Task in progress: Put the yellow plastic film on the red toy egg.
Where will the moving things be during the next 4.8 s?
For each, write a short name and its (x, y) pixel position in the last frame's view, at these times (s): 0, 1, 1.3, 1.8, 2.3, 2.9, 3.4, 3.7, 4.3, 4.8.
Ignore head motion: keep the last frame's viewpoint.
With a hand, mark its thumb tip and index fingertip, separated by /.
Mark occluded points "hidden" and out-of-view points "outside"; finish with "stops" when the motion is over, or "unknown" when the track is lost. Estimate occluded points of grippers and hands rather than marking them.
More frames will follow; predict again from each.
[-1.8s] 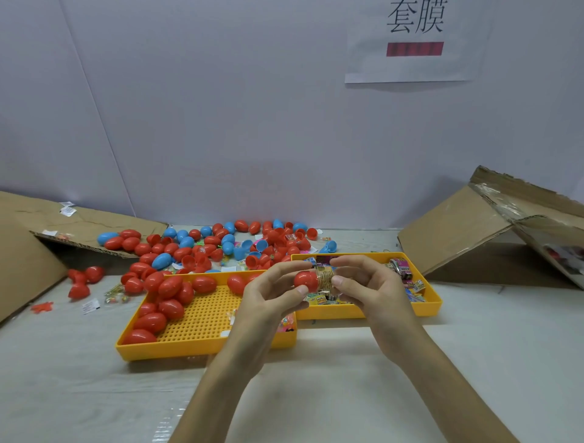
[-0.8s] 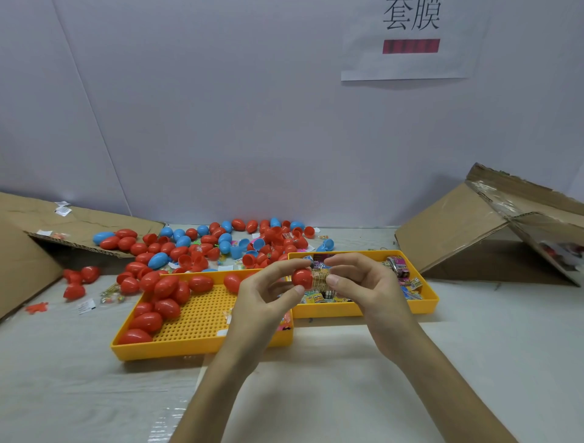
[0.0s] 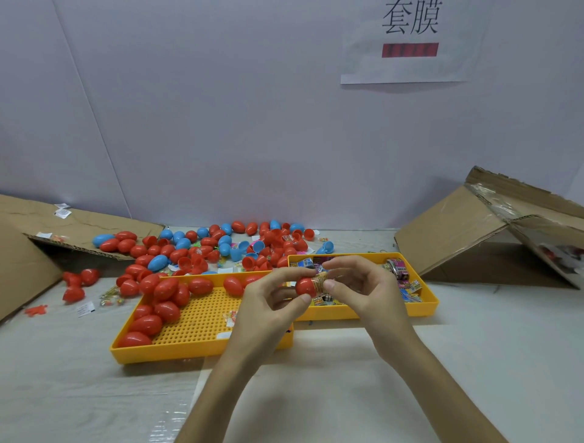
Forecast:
red toy egg: (308, 288) (312, 281) stops
yellow plastic film sleeve: (320, 284) (313, 271) (311, 268) (312, 266) (312, 265) (313, 268) stops
left hand: (311, 293)/(316, 270) (312, 286)/(311, 269) (313, 286)/(312, 270) (313, 282)/(315, 273) (310, 278)/(311, 265) (313, 283)/(311, 277) (304, 274)/(306, 263) (306, 277)/(320, 274) (306, 275)/(329, 272) (312, 281)/(330, 276)
right hand: (323, 282)/(323, 267) (308, 291)/(321, 267) (317, 290)/(320, 274) (319, 289)/(322, 269) (316, 286)/(324, 260) (323, 287)/(325, 270) (314, 289)/(319, 263) (315, 292)/(319, 268) stops

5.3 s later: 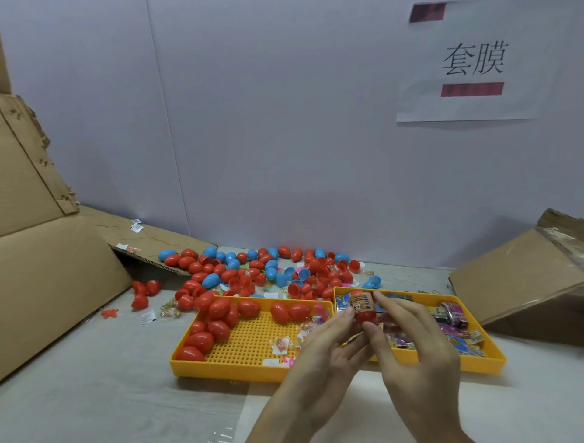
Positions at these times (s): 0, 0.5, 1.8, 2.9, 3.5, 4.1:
red toy egg: (363, 311) (360, 308) (371, 310) (365, 309) (368, 315) (364, 324)
yellow plastic film sleeve: (361, 302) (361, 308) (368, 309) (364, 309) (363, 314) (361, 323)
left hand: (360, 314)/(373, 311) (361, 318)/(375, 313) (358, 318)/(360, 313) (354, 314)/(359, 311) (354, 315)/(357, 310) (361, 322)/(364, 299)
right hand: (367, 327)/(374, 294) (370, 330)/(374, 301) (372, 323)/(379, 304) (376, 318)/(374, 305) (377, 320)/(374, 314) (377, 324)/(372, 329)

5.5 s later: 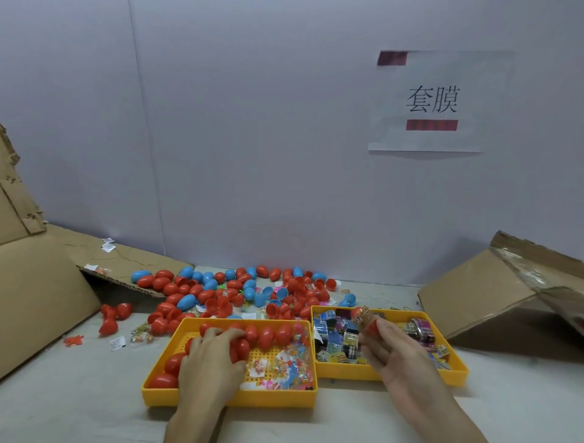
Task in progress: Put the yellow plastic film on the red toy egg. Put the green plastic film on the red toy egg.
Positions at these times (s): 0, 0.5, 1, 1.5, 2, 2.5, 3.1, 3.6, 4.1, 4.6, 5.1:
red toy egg: (365, 322) (534, 246) hidden hidden hidden hidden hidden hidden hidden hidden hidden
red toy egg: (241, 349) (227, 346) (222, 342) (260, 314) (296, 335) (287, 337) (285, 336) (286, 340) (292, 333) (290, 328) (306, 319)
green plastic film sleeve: hidden hidden hidden (386, 320) (342, 331) (325, 339) (325, 339) (321, 347) (334, 332) (337, 326) (335, 318)
left hand: (248, 354)/(243, 322) (240, 356)/(238, 333) (243, 341)/(232, 327) (268, 324)/(260, 311) (299, 321)/(316, 337) (323, 339)/(312, 341) (321, 339)/(312, 340) (321, 344)/(311, 349) (282, 310)/(308, 340) (282, 307)/(314, 334) (307, 320)/(302, 307)
right hand: (376, 326)/(362, 317) (488, 256)/(468, 251) (369, 351)/(374, 344) (384, 318)/(378, 309) (340, 329)/(339, 322) (332, 327)/(327, 327) (330, 333)/(326, 335) (323, 339)/(324, 341) (341, 324)/(338, 327) (345, 321)/(341, 319) (342, 326)/(341, 311)

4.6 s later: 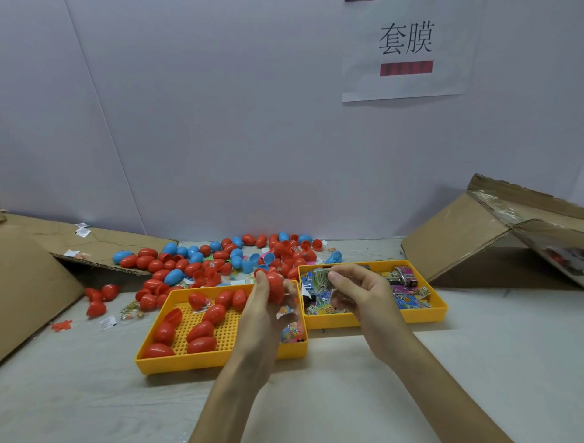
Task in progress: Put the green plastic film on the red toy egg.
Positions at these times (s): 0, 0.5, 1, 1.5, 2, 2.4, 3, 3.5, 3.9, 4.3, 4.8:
red toy egg: (274, 287) (289, 276) (293, 288) (287, 292) (291, 289) (294, 288) (292, 283) (298, 285) stops
green plastic film sleeve: (321, 279) (318, 272) (310, 280) (308, 284) (308, 284) (309, 286) (301, 278) stops
left hand: (264, 267)/(299, 290) (290, 276)/(285, 266) (295, 279)/(304, 270) (296, 280)/(302, 278) (296, 281)/(302, 274) (298, 283)/(300, 276) (294, 278)/(301, 273) (289, 280)/(317, 282) (290, 283)/(324, 284) (291, 284)/(325, 283) (290, 282)/(323, 291)
right hand: (328, 275)/(324, 273) (326, 279)/(323, 265) (320, 285)/(315, 271) (317, 286)/(313, 266) (316, 285)/(314, 265) (316, 287)/(313, 267) (313, 290)/(325, 250) (298, 295)/(303, 269) (299, 297)/(308, 275) (299, 295)/(309, 271) (303, 297)/(311, 278)

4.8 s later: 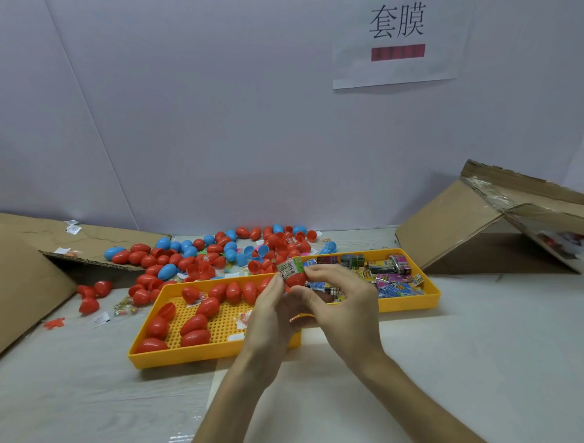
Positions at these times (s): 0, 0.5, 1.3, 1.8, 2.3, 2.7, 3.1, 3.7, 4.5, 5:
left hand: (282, 273)/(315, 281) (296, 270)/(316, 290) (286, 270)/(320, 270) (283, 277)/(320, 278) (291, 266)/(315, 274) (294, 271)/(316, 279) (287, 266)/(304, 264) (290, 266)/(298, 267) (289, 269)/(302, 257) (281, 265)/(295, 265)
right hand: (295, 288)/(303, 269) (299, 288)/(303, 264) (295, 291)/(304, 268) (291, 292)/(298, 262) (300, 286)/(304, 257) (301, 285)/(304, 258) (299, 283)/(301, 257) (298, 282)/(302, 251) (300, 279)/(298, 255) (303, 278)/(300, 269)

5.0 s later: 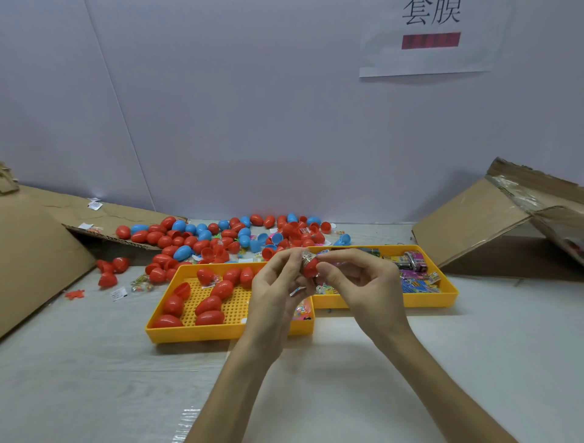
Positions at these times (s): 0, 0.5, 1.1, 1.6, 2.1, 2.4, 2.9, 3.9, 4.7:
red toy egg: (309, 267) (305, 270) (315, 268) (315, 267) (315, 267) (318, 268) (325, 272) hidden hidden
green plastic film sleeve: (308, 258) (306, 260) (314, 261) (315, 261) (316, 263) (320, 264) (328, 268) hidden hidden
red toy egg: (223, 290) (223, 290) (223, 290) (223, 290) (223, 290) (223, 290) (223, 290) hidden (284, 275)
left hand: (300, 251)/(313, 253) (296, 250)/(314, 245) (328, 266)/(323, 243) (326, 265)/(317, 244) (321, 269)/(323, 248) (320, 268)/(326, 251) (328, 267)/(319, 240) (234, 299)/(240, 278) (294, 270)/(303, 263)
right hand: (322, 266)/(319, 257) (316, 269)/(316, 263) (329, 266)/(330, 269) (329, 267)/(328, 271) (326, 261)/(324, 259) (329, 262)/(324, 270) (330, 261)/(323, 252) (387, 270)/(382, 261) (385, 267)/(381, 268)

